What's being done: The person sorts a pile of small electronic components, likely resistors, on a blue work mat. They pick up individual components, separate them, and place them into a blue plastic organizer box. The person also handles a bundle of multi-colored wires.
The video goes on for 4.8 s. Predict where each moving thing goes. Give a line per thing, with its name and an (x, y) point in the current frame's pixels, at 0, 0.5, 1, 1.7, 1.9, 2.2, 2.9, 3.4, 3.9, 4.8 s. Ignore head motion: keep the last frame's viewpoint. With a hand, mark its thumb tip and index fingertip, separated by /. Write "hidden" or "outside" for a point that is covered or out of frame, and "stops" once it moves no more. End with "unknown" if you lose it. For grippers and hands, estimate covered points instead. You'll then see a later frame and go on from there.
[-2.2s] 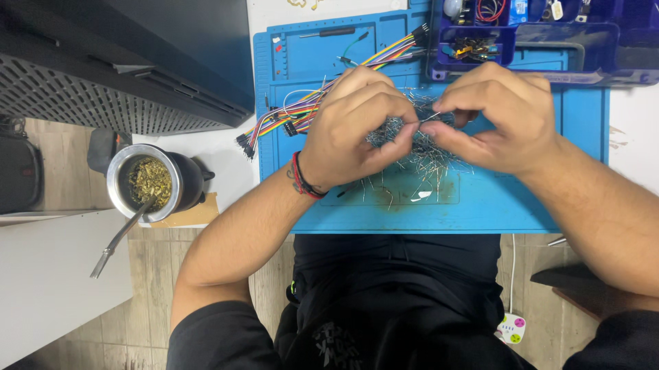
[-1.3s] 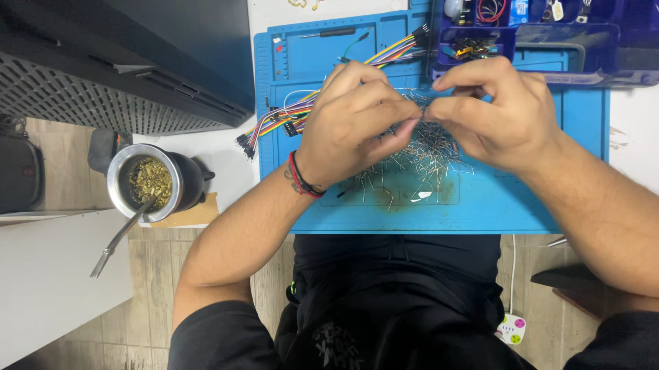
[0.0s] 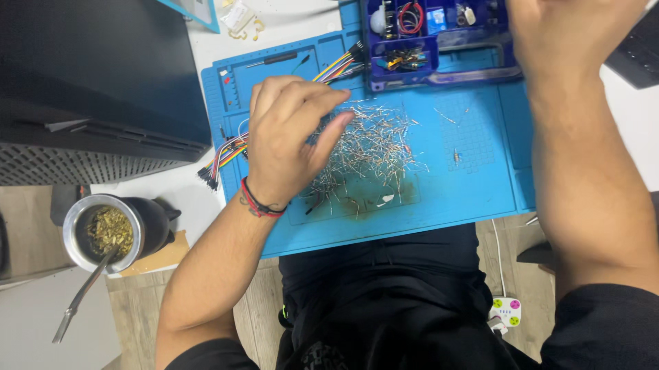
small resistor with thin leads: hidden hidden hidden (355, 134) (358, 133) (356, 131) (368, 121) (367, 122) (367, 118) hidden
left hand: (351, 110)/(345, 98) (345, 108)/(346, 96) (344, 146)/(352, 116) (351, 136)/(348, 136) (355, 132)/(348, 134) (355, 133)/(351, 132) (362, 129)/(357, 123) (361, 127)/(357, 117) (352, 125)/(355, 121) (357, 122)/(344, 99)

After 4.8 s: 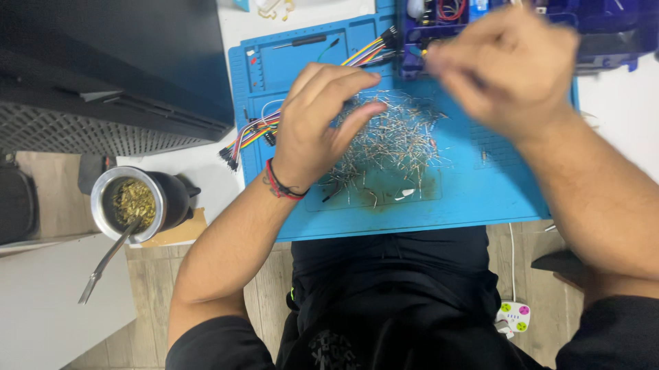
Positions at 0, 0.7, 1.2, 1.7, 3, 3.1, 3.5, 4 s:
left hand: (386, 108)/(375, 83) (388, 111)/(382, 112) (387, 149)/(400, 124) (393, 135)/(395, 126) (391, 140)/(388, 135) (391, 140)/(388, 134) (392, 138)/(392, 129) (403, 144)/(406, 106)

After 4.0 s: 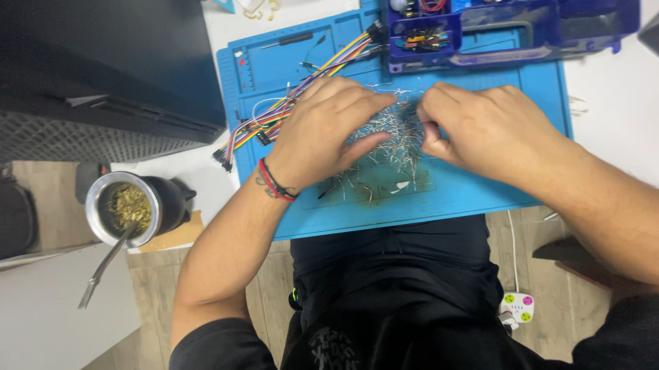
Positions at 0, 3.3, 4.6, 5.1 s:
left hand: (392, 137)/(394, 99) (369, 100)/(365, 92) (364, 88)/(362, 86) (365, 89)/(364, 74)
right hand: (435, 131)/(436, 119) (441, 46)/(447, 26) (447, 17)/(451, 25) unknown

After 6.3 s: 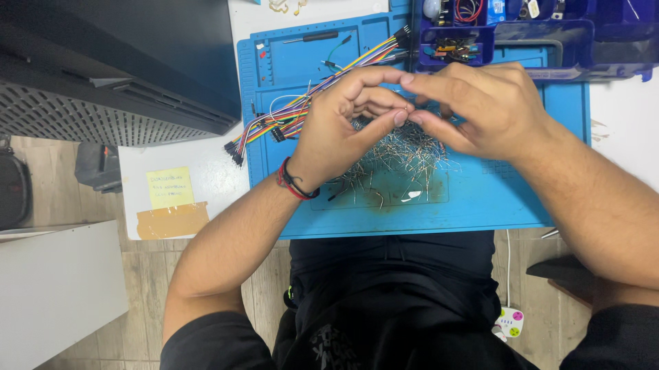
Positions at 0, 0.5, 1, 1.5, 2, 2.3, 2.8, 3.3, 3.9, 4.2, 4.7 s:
small resistor with thin leads: (410, 111) (413, 105) (434, 83) hidden hidden hidden hidden hidden hidden hidden hidden
left hand: (405, 116)/(402, 79) (403, 111)/(403, 105) (393, 98)/(391, 75) (342, 72)/(353, 95) (276, 51)/(309, 81) (305, 51)/(303, 84) (386, 135)/(376, 117) (381, 113)/(370, 119) (397, 118)/(393, 116) (392, 111)/(387, 109) (379, 102)/(370, 104)
right hand: (412, 109)/(408, 82) (421, 101)/(423, 103) (442, 79)/(447, 77) unknown

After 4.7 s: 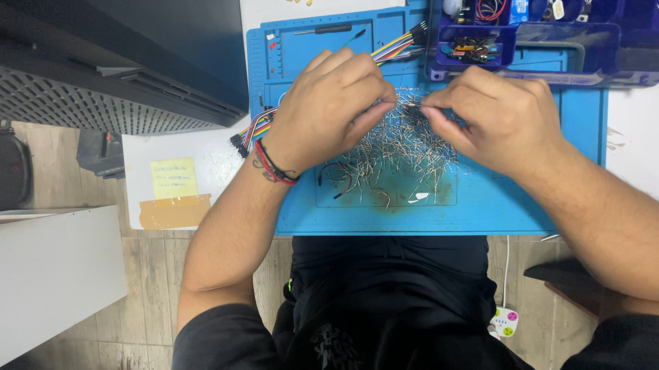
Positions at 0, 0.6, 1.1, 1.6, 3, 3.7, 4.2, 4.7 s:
short red jumper wire: (338, 165) (338, 165) (331, 169) (412, 78) (408, 93) (415, 99) (414, 97) (416, 91)
left hand: (393, 100)/(383, 102) (287, 30)/(287, 47) (324, 45)/(312, 65) (360, 84)/(391, 95) (408, 110)/(396, 88) (415, 117)/(406, 101) (404, 104)/(404, 89) (421, 121)/(418, 88)
right hand: (427, 101)/(428, 104) (397, 163)/(386, 166) (347, 191)/(351, 210) (418, 120)/(412, 123) (435, 103)/(430, 105) (432, 95)/(414, 77) (424, 97)/(428, 79) (429, 88)/(434, 83)

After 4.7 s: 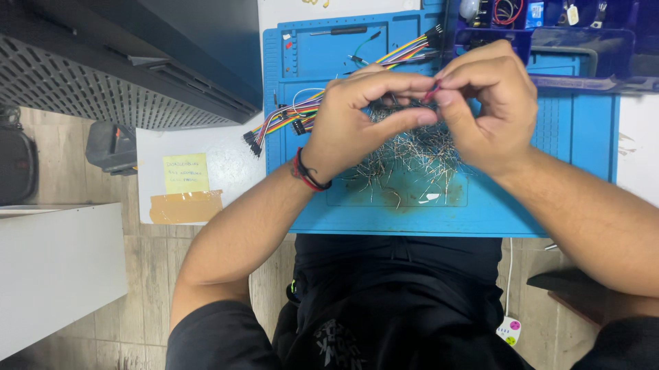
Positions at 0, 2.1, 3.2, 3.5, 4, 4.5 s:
short red jumper wire: (432, 90) (496, 13) (503, 9) stops
orange jumper wire: hidden hidden (348, 28) (361, 46) (366, 28) (432, 66)
left hand: (434, 122)/(433, 88) (321, 94)/(320, 99) (325, 24)/(324, 31) (347, 46)/(345, 48) (336, 34)/(339, 31) (408, 89)/(399, 89)
right hand: (444, 88)/(449, 84) (515, 9)/outside (366, 166)/(352, 112) (367, 130)/(368, 82) (374, 140)/(415, 130) (495, 40)/(490, 44)

